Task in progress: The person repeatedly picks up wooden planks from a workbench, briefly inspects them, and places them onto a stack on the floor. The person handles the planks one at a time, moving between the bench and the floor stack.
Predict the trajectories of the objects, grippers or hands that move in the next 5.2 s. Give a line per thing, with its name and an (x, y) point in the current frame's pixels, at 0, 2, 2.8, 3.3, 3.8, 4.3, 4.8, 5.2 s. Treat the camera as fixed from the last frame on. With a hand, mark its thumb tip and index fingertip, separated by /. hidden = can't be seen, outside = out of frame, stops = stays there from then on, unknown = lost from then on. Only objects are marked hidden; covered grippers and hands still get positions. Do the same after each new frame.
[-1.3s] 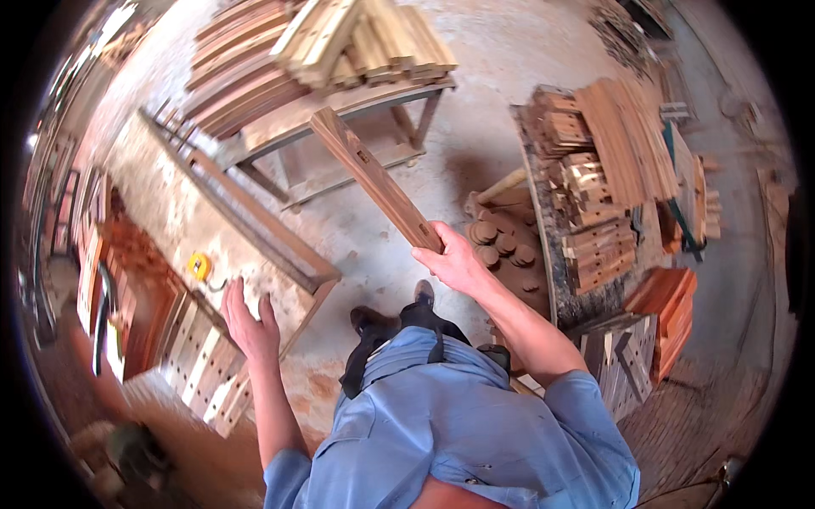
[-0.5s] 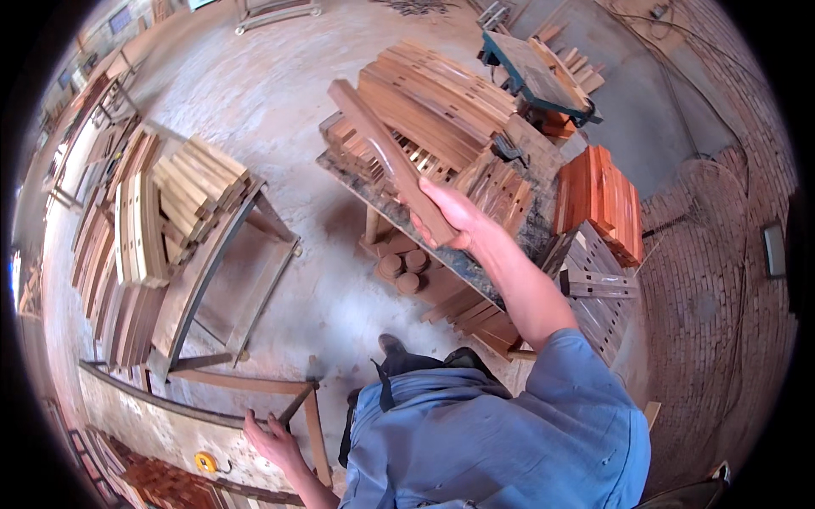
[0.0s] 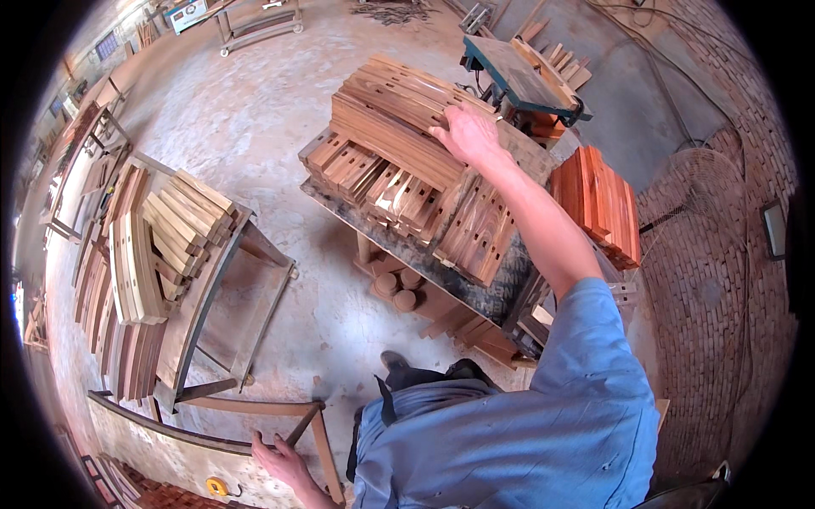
honey-brown slotted wooden plank: hidden outside (247, 488) (254, 423) (302, 334) (386, 129) (384, 121) hidden
left hand: (275, 439)/(254, 433) outside (295, 498)/(275, 483) (283, 441)/(276, 419) (302, 425)/(284, 402) (296, 457)/(291, 449) (292, 476)/(287, 469) outside
right hand: (435, 131)/(453, 122) (349, 373)/(359, 370) (310, 494)/(292, 478) (323, 444)/(313, 420) (348, 342)/(338, 365) (426, 159)/(440, 149) (434, 130)/(447, 118) (410, 211)/(415, 199)

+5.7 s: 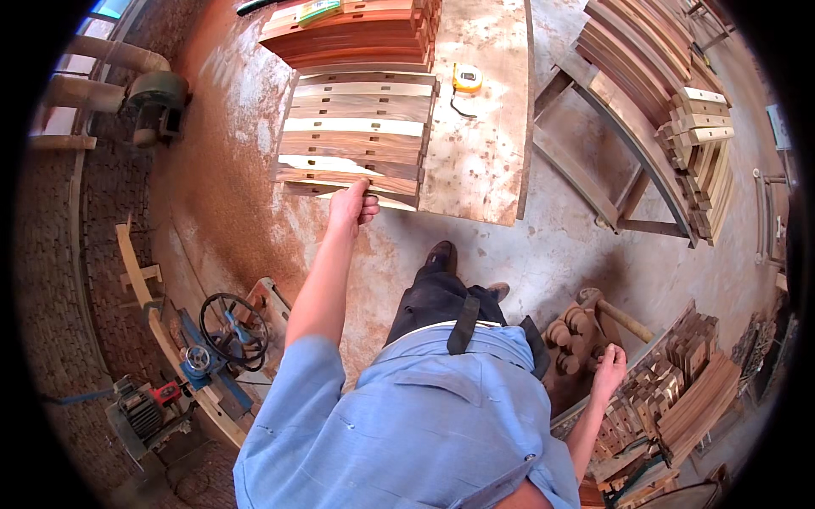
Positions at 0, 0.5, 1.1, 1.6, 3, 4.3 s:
brown plank with a thin pale streak: (346, 179) (346, 186) (451, 202) (643, 264) (596, 248) (657, 311)
left hand: (365, 181)/(369, 192) (364, 193)/(371, 194) (479, 251)/(487, 228) (599, 279)/(601, 274) (575, 245)/(573, 229) (619, 317)/(622, 300)
right hand: (611, 346)/(607, 348) (592, 329)/(589, 332) (508, 278)/(530, 246) (583, 314)/(577, 305) (654, 415)/(659, 423) (595, 348)/(600, 333)

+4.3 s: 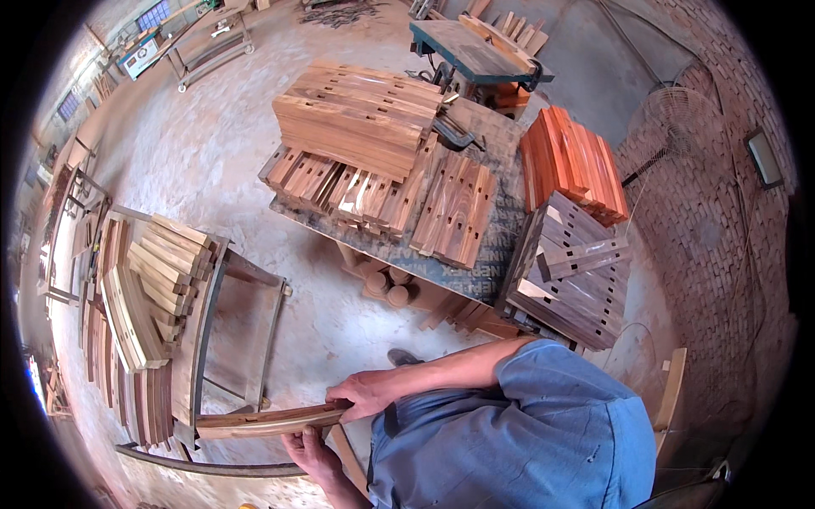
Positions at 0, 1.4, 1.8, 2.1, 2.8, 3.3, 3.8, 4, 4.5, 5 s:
brown plank with a thin pale streak: (271, 421) (309, 462) (311, 459) (318, 457) (322, 463) (316, 468) (312, 470) (304, 475) (300, 449) (272, 433)
dark plank with a cream patch: outside outside outside outside outside outside outside outside outside (264, 495)
left hand: (306, 429)/(296, 415) (328, 468)/(318, 459) outside outside outside outside outside outside (291, 501)/(282, 504) (282, 464)/(287, 462)
right hand: (347, 421)/(336, 406) (356, 447)/(349, 442) (359, 450)/(356, 444) (366, 451)/(366, 445) (363, 455)/(366, 449) (356, 458)/(359, 452) (354, 466)/(355, 459) (348, 471)/(350, 464) (349, 457)/(350, 450) (334, 456)/(327, 440)

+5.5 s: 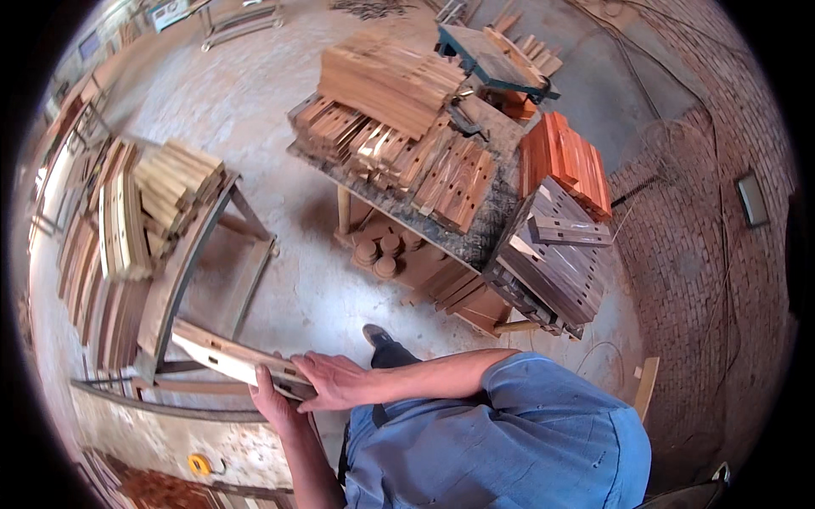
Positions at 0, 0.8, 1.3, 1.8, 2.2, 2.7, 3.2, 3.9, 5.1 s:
brown plank with a thin pale streak: (242, 352) (239, 291) (353, 116) (367, 108) (358, 99) hidden hidden hidden hidden
dark plank with a cream patch: (244, 366) (240, 298) (346, 121) (366, 121) (354, 115) (361, 130) stops
brown slotted wooden plank: outside outside outside outside outside outside outside (251, 381) hidden
left hand: (259, 367)/(261, 356) (265, 297)/(262, 292) (271, 313)/(262, 310) (292, 442)/(291, 441) outside outside/(294, 506) (310, 478)/(299, 474) (315, 386)/(296, 376) (295, 449)/(282, 447)
right hand: (306, 406)/(295, 358) (321, 331)/(307, 292) (388, 163)/(397, 145) (399, 139)/(402, 117) (387, 134)/(392, 110) (347, 242)/(345, 225) (314, 455)/(282, 448) (327, 391)/(309, 363) (486, 202)/(496, 198)

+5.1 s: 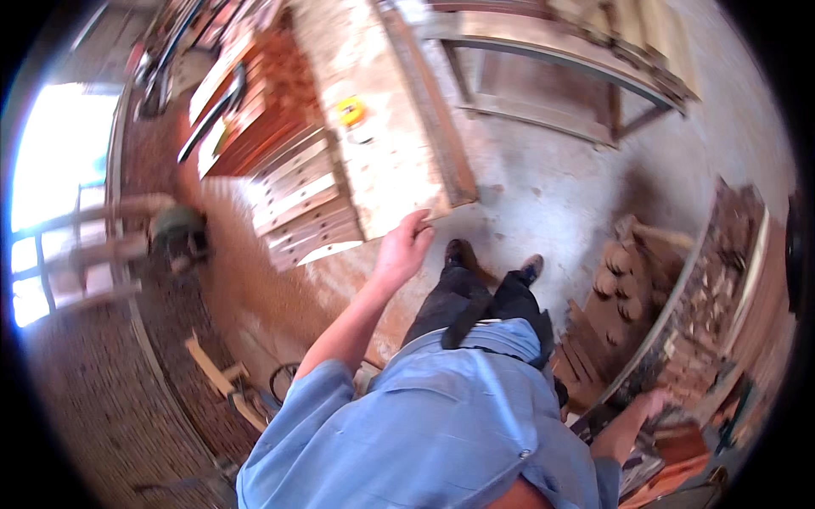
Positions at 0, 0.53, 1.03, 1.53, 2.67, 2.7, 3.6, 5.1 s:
golden-brown slotted wooden plank: hidden (312, 216) (303, 227) (368, 222) (689, 382) (690, 382) (706, 341) hidden
left hand: (425, 237)/(420, 219) (287, 239)/(279, 229) (273, 248)/(269, 246) (336, 216)/(331, 219) (441, 189)/(440, 166) (441, 190)/(441, 167) (412, 215)/(406, 195) (285, 224)/(277, 219)
right hand: (667, 382)/(667, 391) (647, 316)/(645, 318) (592, 277)/(602, 270) (440, 277)/(452, 235) (677, 360)/(671, 361) (680, 359)/(674, 360) (697, 325)/(687, 337) (594, 306)/(586, 318)

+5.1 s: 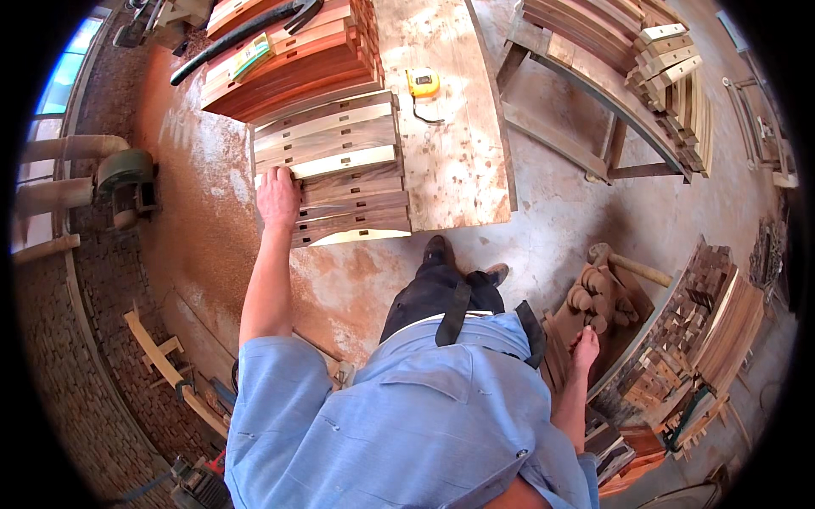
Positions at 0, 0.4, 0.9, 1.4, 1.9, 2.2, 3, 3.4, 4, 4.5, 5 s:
pale cream-faced slotted plank: (329, 163) (326, 171) (435, 199) (624, 259) (660, 314) (708, 310) (693, 384) (684, 408) (681, 404) (672, 405) (643, 389)
left hand: (296, 182)/(288, 173) (286, 189)/(283, 184) (388, 191)/(390, 196) (497, 199)/(511, 177) (530, 230)/(545, 213) (519, 229)/(533, 211) (505, 214)/(517, 197) (510, 212)/(521, 195) (507, 217)/(517, 198) (507, 218)/(517, 200) (514, 217)/(524, 198)
right hand: (590, 326)/(581, 335) (582, 325)/(574, 331) (508, 269)/(532, 228) (608, 304)/(587, 296) (645, 345)/(625, 328) (666, 339)/(667, 331) (674, 398)/(676, 370) (665, 423)/(669, 403) (664, 412)/(662, 391) (660, 402)/(660, 395) (637, 381)/(629, 382)

